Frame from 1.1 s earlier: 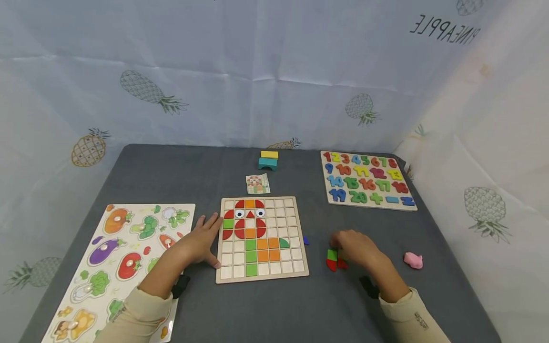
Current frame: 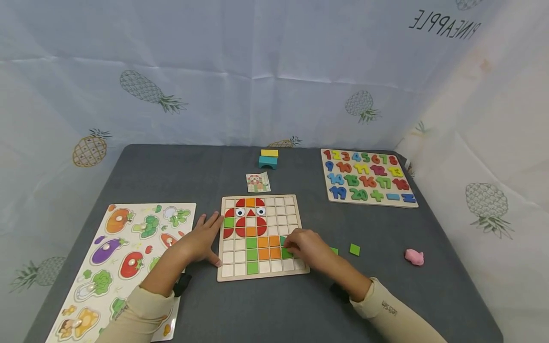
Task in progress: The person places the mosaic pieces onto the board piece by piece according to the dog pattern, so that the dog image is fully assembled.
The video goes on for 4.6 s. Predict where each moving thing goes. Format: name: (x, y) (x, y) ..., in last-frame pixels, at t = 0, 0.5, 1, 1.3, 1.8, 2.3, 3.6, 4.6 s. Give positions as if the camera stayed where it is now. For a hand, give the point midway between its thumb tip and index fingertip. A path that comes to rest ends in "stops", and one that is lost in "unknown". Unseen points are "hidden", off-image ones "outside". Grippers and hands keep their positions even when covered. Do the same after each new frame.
green square tile: (355, 250) (354, 248) (352, 247) (317, 245) (288, 263) stops
red quarter-circle tile: (343, 263) (343, 263) (343, 263) (343, 263) (343, 263) hidden (272, 212) (271, 212)
right hand: (285, 253) (324, 241) (350, 249) (319, 249) (288, 267) (320, 256) (269, 211) (329, 251)

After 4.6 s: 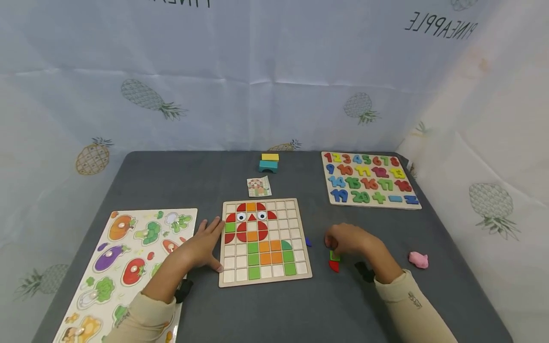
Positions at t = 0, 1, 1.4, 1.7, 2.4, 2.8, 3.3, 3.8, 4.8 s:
green square tile: (335, 256) (272, 225) stops
red quarter-circle tile: (335, 267) (335, 267) (335, 267) (335, 267) (332, 266) (296, 234) (275, 234) stops
right hand: (330, 254) (272, 224) (272, 230) (294, 239) (332, 270) (295, 238) (272, 234) (272, 235) (269, 238)

